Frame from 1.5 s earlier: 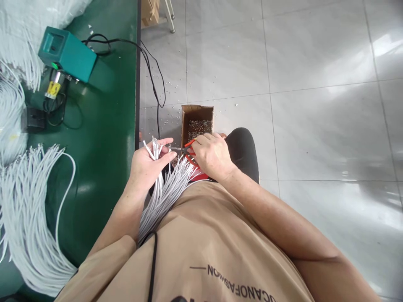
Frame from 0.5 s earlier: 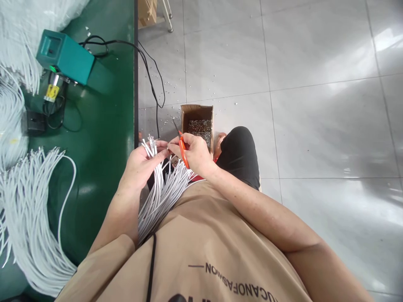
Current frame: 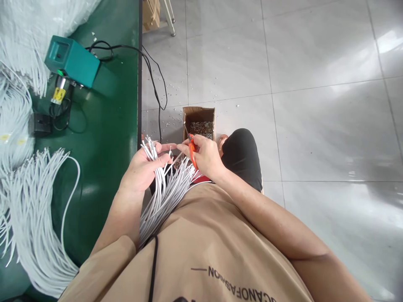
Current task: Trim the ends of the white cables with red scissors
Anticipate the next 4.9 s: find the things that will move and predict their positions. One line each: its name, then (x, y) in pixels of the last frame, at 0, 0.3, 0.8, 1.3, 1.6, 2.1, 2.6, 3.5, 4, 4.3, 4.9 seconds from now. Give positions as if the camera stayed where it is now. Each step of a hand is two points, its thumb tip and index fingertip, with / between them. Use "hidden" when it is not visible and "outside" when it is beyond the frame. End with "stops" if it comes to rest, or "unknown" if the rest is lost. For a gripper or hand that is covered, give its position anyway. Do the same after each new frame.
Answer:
red-handled scissors: (191, 145) (185, 155) (183, 159) (192, 152) (192, 148) (194, 145) (188, 146) (183, 153) (183, 156) (181, 156) (185, 148)
left hand: (173, 156)/(159, 154) (173, 155)/(158, 152) (176, 157)/(162, 156) (175, 155)/(163, 154) (179, 157)/(167, 154) (175, 156)/(168, 154) (173, 158)/(169, 148) (170, 151)/(162, 145) (171, 152)/(165, 149) (170, 151)/(163, 148) (177, 157)/(167, 150)
right hand: (177, 146)/(183, 151) (182, 156)/(190, 161) (182, 160)/(188, 164) (181, 154)/(181, 157) (180, 152)/(174, 151) (176, 150)/(180, 155) (177, 144)/(176, 146) (179, 155)/(188, 161) (180, 157)/(188, 161) (181, 157)/(187, 161) (176, 151)/(177, 153)

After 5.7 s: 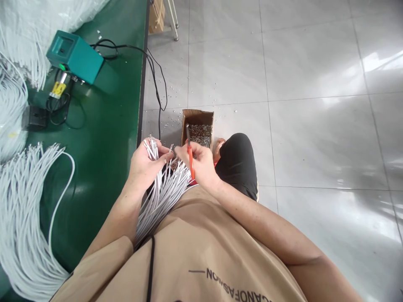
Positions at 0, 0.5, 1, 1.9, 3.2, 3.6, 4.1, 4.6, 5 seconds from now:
red-handled scissors: (190, 151) (189, 146) (188, 148) (182, 157) (195, 142) (191, 152) (188, 153) (183, 148) (188, 144)
left hand: (173, 155)/(163, 147) (172, 155)/(167, 145) (173, 155)/(163, 146) (173, 154)/(163, 148) (175, 156)/(170, 147) stops
right hand: (175, 152)/(179, 158) (181, 144)/(177, 144) (178, 150)/(183, 157) (180, 157)/(186, 161) (180, 141)/(183, 149) (188, 150)/(191, 155) (191, 151)/(194, 156) (172, 148)/(176, 153) (172, 144)/(182, 156)

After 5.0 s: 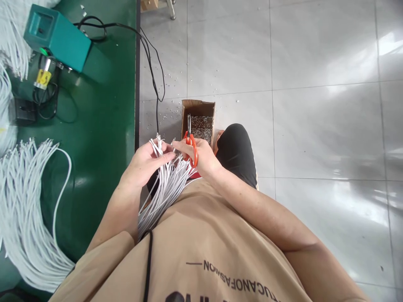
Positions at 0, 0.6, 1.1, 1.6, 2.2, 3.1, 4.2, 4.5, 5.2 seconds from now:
red-handled scissors: (190, 140) (185, 154) (183, 153) (191, 139) (187, 142) (186, 144) (189, 136) (188, 136) (184, 139)
left hand: (176, 153)/(166, 151) (175, 153)/(160, 151) (175, 152)/(161, 151) (176, 152)/(162, 150) (177, 152)/(169, 149) (172, 146)/(158, 146) (173, 146)/(161, 149) (175, 147)/(163, 149) (176, 149)/(164, 147)
right hand: (172, 140)/(183, 152) (178, 156)/(189, 161) (181, 153)/(188, 157) (177, 145)/(176, 148) (174, 142)/(176, 145) (180, 146)/(187, 151) (179, 139)/(173, 137) (179, 142)/(175, 143) (171, 142)/(172, 144)

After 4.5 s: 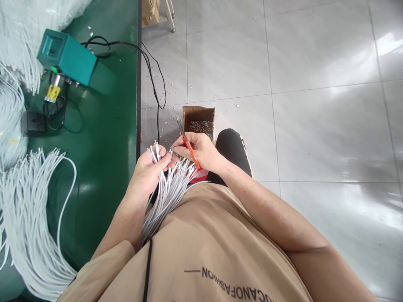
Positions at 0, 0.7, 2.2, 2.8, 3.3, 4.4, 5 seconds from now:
red-handled scissors: (187, 143) (183, 146) (180, 154) (179, 155) (187, 144) (185, 147) (182, 143)
right hand: (178, 150)/(174, 150) (170, 150)/(171, 151) (178, 156)/(184, 160) (179, 157)/(185, 160) (176, 148)/(171, 150) (175, 150)/(174, 151) (167, 144)/(166, 148)

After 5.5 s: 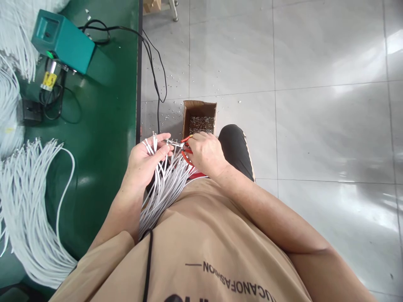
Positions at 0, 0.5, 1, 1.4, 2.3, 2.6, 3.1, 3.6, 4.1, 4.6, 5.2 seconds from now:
red-handled scissors: (185, 147) (186, 139) (179, 137) (183, 139) (181, 149) (181, 150) (189, 140) (191, 140) (186, 145) (190, 141) (182, 137)
left hand: (172, 145)/(169, 134) (174, 148)/(169, 133) (175, 146)/(180, 139) (168, 147)/(163, 145) unknown
right hand: (186, 147)/(190, 150) (170, 141)/(174, 149) (171, 138)/(171, 141) (173, 143)/(173, 145) (179, 151)/(187, 154) (180, 152)/(186, 153) (179, 144)/(174, 144) (177, 144)/(172, 144) (181, 147)/(182, 149) (176, 139)/(178, 143) (172, 136)/(171, 141)

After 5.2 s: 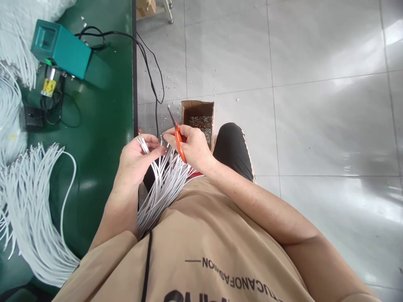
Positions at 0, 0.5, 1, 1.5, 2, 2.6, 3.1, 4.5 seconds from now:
red-handled scissors: (178, 135) (180, 141) (178, 148) (178, 148) (178, 148) (184, 136) (188, 136) (180, 133)
left hand: (167, 148)/(159, 142) (168, 147)/(162, 143) (166, 147)/(163, 144) (167, 145)/(166, 143) (167, 144)/(167, 147) (170, 146)/(171, 147) (171, 148)/(169, 147) (168, 146)/(163, 133)
right hand: (168, 135)/(167, 140) (175, 143)/(179, 150) (177, 151)/(184, 152) (180, 149)/(184, 151) (179, 150)/(184, 151) (174, 142)/(171, 143) (175, 141)/(171, 140) (163, 133)/(169, 143)

